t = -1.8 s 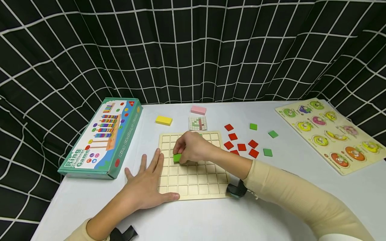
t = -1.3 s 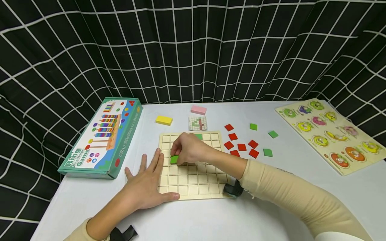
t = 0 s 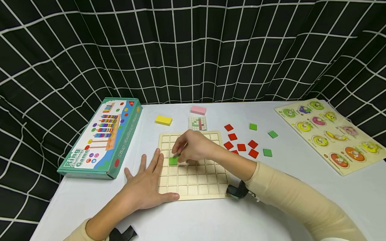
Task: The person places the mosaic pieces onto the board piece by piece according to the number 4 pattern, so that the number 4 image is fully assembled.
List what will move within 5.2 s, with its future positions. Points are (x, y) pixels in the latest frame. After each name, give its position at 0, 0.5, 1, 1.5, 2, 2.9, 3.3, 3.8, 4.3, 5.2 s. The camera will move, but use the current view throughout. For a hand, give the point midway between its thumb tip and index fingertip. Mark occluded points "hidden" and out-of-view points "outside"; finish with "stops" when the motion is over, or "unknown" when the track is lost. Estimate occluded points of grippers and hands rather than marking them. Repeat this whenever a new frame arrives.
green square tile: (273, 134) (273, 134) (273, 134) (273, 134) (273, 134) (273, 134) (273, 134) (272, 134) (270, 133) (259, 130)
right hand: (181, 159) (197, 148) (224, 134) (244, 124) (261, 124) (274, 134) (276, 135) (274, 134) (273, 133) (261, 129)

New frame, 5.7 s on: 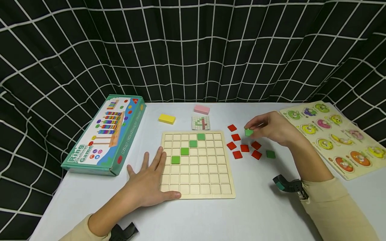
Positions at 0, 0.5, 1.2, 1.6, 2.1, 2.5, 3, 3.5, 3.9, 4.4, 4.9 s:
green square tile: (249, 132) (230, 140) (207, 151) (197, 157) (187, 164) (181, 168) (176, 169) stops
right hand: (250, 133) (234, 141) (211, 153) (200, 160) (192, 167) (186, 170) (181, 171) (180, 171) (180, 171) (179, 171) (184, 166)

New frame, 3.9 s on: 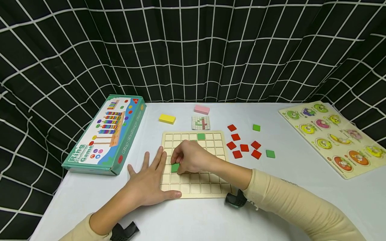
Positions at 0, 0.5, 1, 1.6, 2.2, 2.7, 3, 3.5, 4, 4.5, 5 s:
right hand: (181, 170) (180, 171) (185, 165) (204, 147) (227, 130) (243, 120) (252, 119) (259, 125) stops

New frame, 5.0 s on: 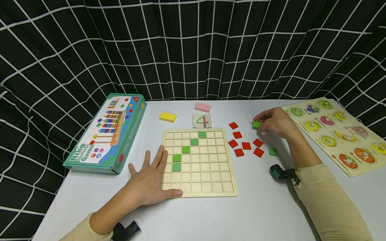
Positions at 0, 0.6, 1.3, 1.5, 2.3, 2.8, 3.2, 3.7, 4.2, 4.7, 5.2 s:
bright green square tile: (256, 125) (246, 125) (232, 131) (228, 133) (207, 150) (196, 159) (189, 164) (186, 166) stops
right hand: (260, 125) (250, 125) (236, 130) (232, 134) (212, 152) (201, 161) (194, 166) (191, 168) (190, 169) (190, 169) (196, 159)

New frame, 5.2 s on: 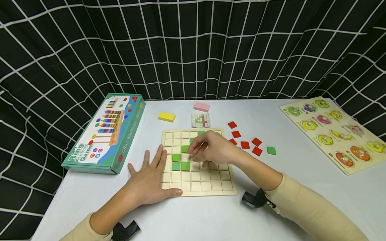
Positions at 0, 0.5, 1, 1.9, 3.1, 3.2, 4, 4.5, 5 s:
green square tile: (271, 151) (271, 151) (271, 151) (271, 151) (270, 149) (270, 148) (269, 145) (264, 142) (251, 143)
right hand: (195, 158) (221, 146) (250, 139) (272, 145) (272, 150) (272, 150) (272, 147) (267, 143) (254, 144)

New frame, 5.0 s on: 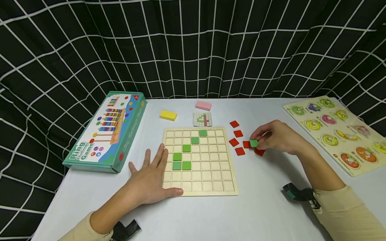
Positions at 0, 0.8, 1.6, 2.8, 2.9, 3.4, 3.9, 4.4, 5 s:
green square tile: (254, 143) (229, 147) (205, 157) (197, 164) stops
right hand: (257, 144) (234, 150) (212, 159) (201, 167) (201, 167) (200, 167) (206, 151) (223, 133) (238, 128)

